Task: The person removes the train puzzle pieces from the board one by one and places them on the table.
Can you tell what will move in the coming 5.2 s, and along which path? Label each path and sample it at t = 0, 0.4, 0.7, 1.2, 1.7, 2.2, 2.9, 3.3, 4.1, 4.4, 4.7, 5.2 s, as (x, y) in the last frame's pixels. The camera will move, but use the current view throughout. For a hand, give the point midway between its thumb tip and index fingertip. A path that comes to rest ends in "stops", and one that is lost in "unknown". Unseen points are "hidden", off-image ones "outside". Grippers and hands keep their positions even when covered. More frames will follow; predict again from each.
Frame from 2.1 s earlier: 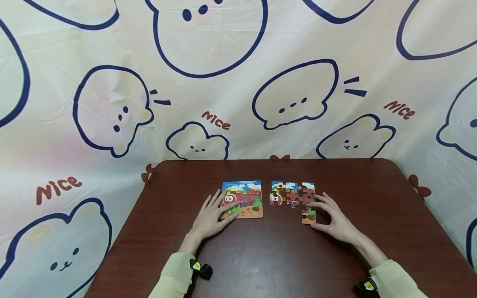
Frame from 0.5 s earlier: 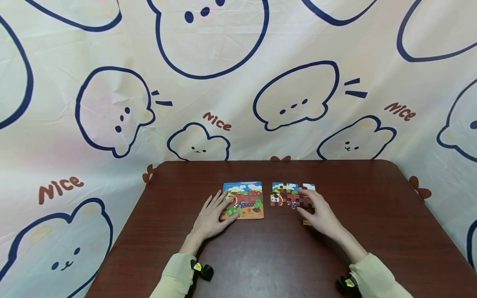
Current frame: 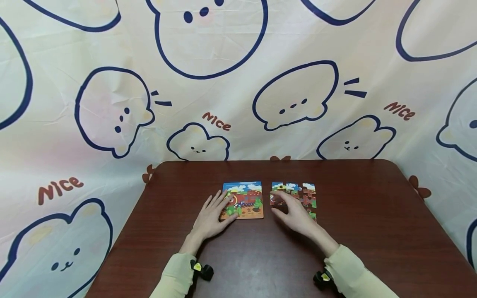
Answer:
puzzle piece with cactus and train wheels: (242, 213) (242, 213) (242, 213) (242, 213) (242, 213) (242, 213) (242, 213) (242, 213) (243, 212) (244, 210) (256, 204) (271, 205)
right hand: (266, 201) (250, 204) (243, 208) (242, 209) (240, 208) (242, 208) (241, 209) (239, 210) (240, 210) (242, 208) (252, 203) (268, 203)

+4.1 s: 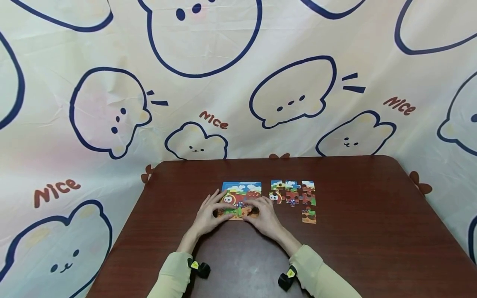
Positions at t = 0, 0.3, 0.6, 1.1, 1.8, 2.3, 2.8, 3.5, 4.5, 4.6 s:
puzzle piece with cactus and train wheels: (241, 211) (243, 209) (254, 203) (270, 204) (287, 214) (289, 216) stops
left hand: (230, 212) (229, 209) (228, 207) (228, 207) (228, 207) (228, 207) (228, 206) (226, 205) (219, 206) (219, 206)
right hand: (238, 209) (240, 207) (251, 201) (266, 202) (284, 212) (287, 215) (287, 215) (289, 203) (242, 204) (238, 205)

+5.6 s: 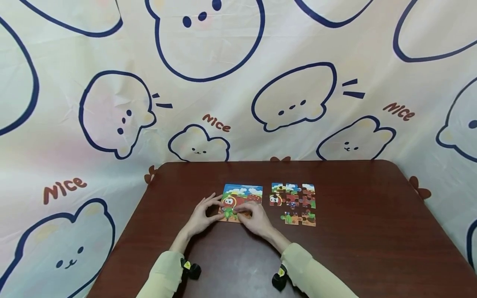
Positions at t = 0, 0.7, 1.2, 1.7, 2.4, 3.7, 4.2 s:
corner puzzle piece with green plants: (228, 214) (227, 214) (228, 213) (230, 214) (232, 214) (270, 219) (272, 218)
right hand: (230, 212) (228, 212) (227, 213) (228, 214) (230, 212) (266, 218) (270, 218)

